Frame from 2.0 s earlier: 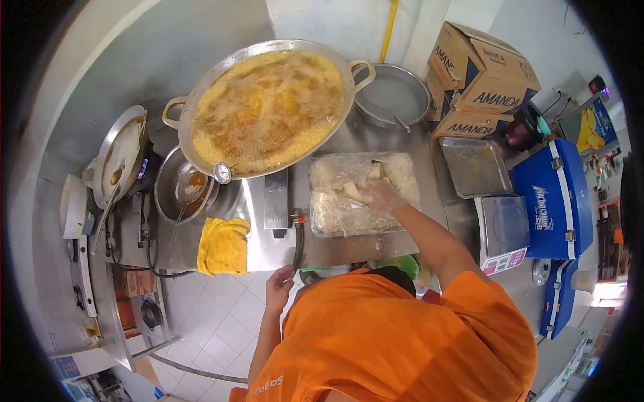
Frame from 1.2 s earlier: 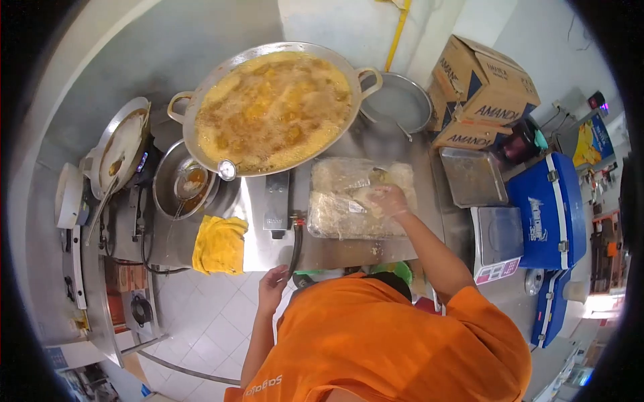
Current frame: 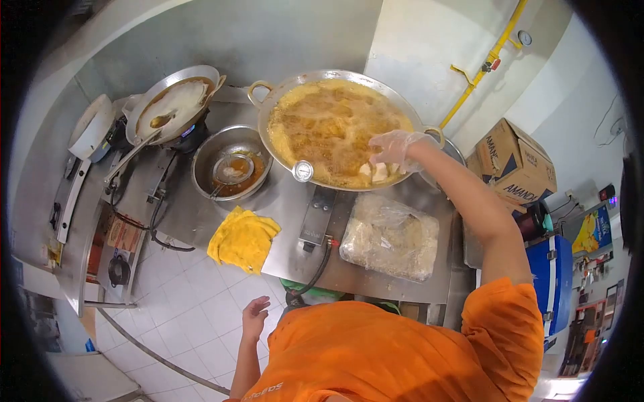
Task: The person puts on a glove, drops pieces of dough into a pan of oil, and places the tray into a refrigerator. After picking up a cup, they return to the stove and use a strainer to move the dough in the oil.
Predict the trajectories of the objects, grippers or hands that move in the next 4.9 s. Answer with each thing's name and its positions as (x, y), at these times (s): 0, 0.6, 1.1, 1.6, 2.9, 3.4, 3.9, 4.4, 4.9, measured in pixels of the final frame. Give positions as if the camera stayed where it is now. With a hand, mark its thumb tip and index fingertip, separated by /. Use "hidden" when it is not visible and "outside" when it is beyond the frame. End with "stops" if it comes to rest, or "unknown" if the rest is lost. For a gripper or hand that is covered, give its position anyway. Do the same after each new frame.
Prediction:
handful of breaded dough pieces: hidden hidden hidden hidden (381, 228) (394, 238) (395, 238) (397, 238) (392, 237)
left hand: (266, 312)/(266, 297) (270, 313)/(271, 299) (287, 311)/(288, 296) (331, 294)/(331, 278) (346, 259)/(344, 255) (328, 280)/(326, 272) (319, 285)/(319, 279) (314, 289)/(315, 281) (313, 292)/(315, 283)
right hand: (376, 157)/(374, 140) (386, 126)/(383, 107) (422, 198)/(422, 199) (376, 237)/(379, 230) (392, 234)/(389, 222) (394, 251)/(401, 238) (392, 251)/(398, 244) (397, 253)/(400, 247) (399, 249)/(396, 245)

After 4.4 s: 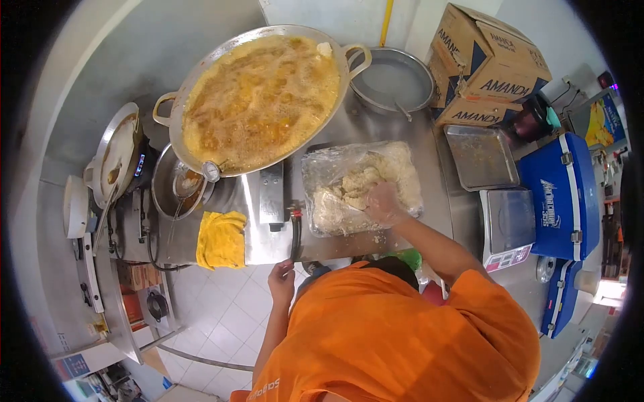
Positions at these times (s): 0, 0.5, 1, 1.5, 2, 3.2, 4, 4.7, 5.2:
handful of breaded dough pieces: (362, 186) (358, 185) (360, 186) (358, 178) (254, 127) (185, 143) (210, 97) hidden hidden
left hand: (291, 269)/(291, 260) (292, 272)/(291, 262) (292, 271)/(291, 262) (285, 271)/(284, 262) (264, 281)/(263, 272) (246, 302)/(243, 294) (242, 321)/(238, 313) (249, 319)/(246, 313) (284, 275)/(284, 270)
right hand: (368, 204)/(370, 196) (371, 198)/(366, 193) (367, 208)/(359, 198) (365, 189)/(366, 177) (277, 147)/(281, 124) (173, 142)/(177, 131) (186, 103)/(197, 92) (224, 57)/(220, 46) (422, 145)/(433, 139)

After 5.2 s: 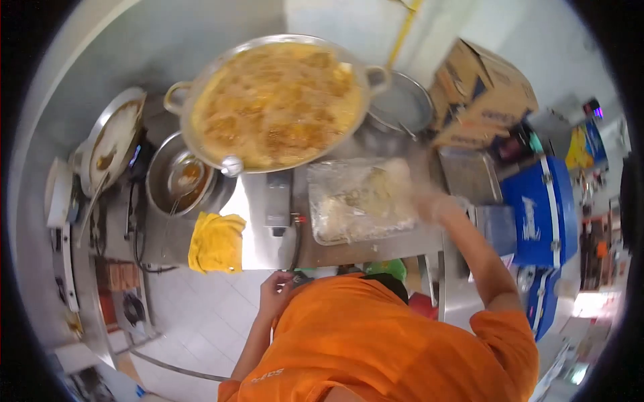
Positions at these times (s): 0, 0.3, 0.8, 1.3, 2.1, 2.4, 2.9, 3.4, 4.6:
plastic-covered metal tray of dough: (362, 200) (362, 200) (362, 200) (362, 200) (361, 208) (357, 244) (284, 363) (265, 369) (268, 374)
left hand: (290, 279)/(290, 274) (372, 259)/(371, 250) (375, 210)/(371, 213) (349, 211)/(340, 199) (334, 222)/(328, 229) (324, 288)/(313, 272) outside/(300, 398) outside outside
right hand: (434, 161)/(441, 156) (414, 203)/(416, 212) (376, 217)/(372, 213) (363, 226)/(367, 217) (413, 181)/(412, 187) (416, 198)/(412, 204) (310, 270)/(313, 248) (383, 223)/(393, 206) (367, 280)/(366, 272)

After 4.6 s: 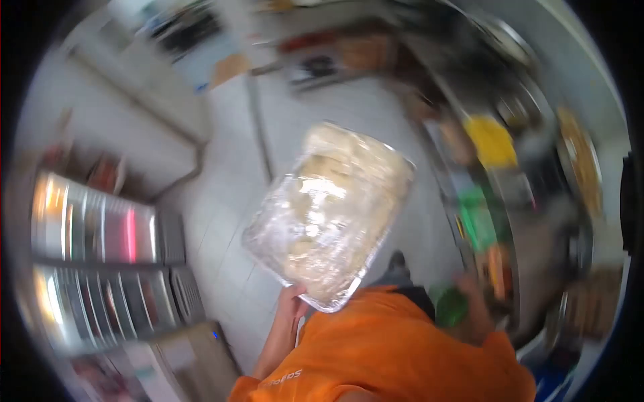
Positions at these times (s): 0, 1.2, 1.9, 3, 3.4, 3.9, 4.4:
plastic-covered metal tray of dough: (330, 214) (201, 333) (198, 301) (194, 266) (202, 281) (202, 281) hidden
glass refrigerator door: (101, 221) (101, 221) (109, 190) (136, 168) (139, 178) (147, 239) (178, 328)
left hand: (297, 286)/(301, 264) (209, 357)/(208, 353) (190, 335)/(191, 326) (183, 287)/(184, 282) (191, 298)/(193, 295) (186, 377)/(182, 370) outside
right hand: (454, 274)/(457, 271) (89, 254)/(87, 239) (112, 220)/(114, 211) (163, 246)/(170, 219) (194, 284)/(195, 252) (211, 340)/(204, 319) (184, 365)/(175, 355)

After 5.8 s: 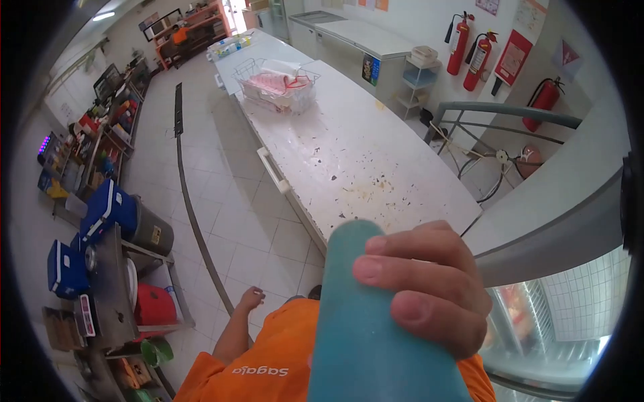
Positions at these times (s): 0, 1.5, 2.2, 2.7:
teal plastic cup: (374, 322) (395, 233) hidden hidden
left hand: (265, 296)/(262, 292) outside outside outside
right hand: (346, 311)/(390, 288) (377, 245)/(404, 237) (237, 363)/(234, 354) outside

